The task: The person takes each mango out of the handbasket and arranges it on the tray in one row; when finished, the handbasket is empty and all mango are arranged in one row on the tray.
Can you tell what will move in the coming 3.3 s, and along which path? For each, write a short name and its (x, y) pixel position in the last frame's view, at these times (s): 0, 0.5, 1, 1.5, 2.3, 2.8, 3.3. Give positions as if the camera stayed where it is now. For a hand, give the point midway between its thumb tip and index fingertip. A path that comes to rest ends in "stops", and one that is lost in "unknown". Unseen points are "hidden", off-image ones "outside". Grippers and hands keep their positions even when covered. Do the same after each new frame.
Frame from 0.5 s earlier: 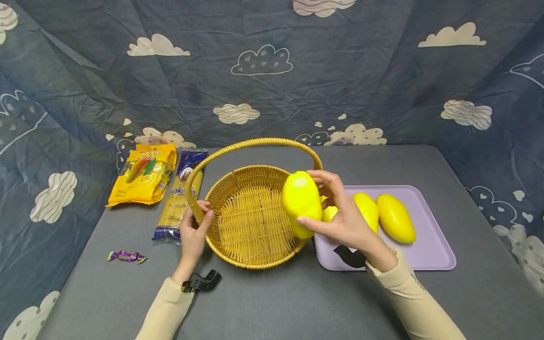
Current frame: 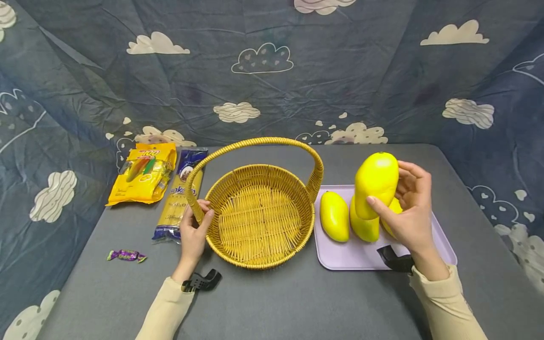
yellow mango: (376, 185) (427, 188) (432, 202) (426, 210) (424, 214) stops
right hand: (390, 182) (439, 185) (444, 195) (437, 202) (433, 205) (435, 205) (438, 204)

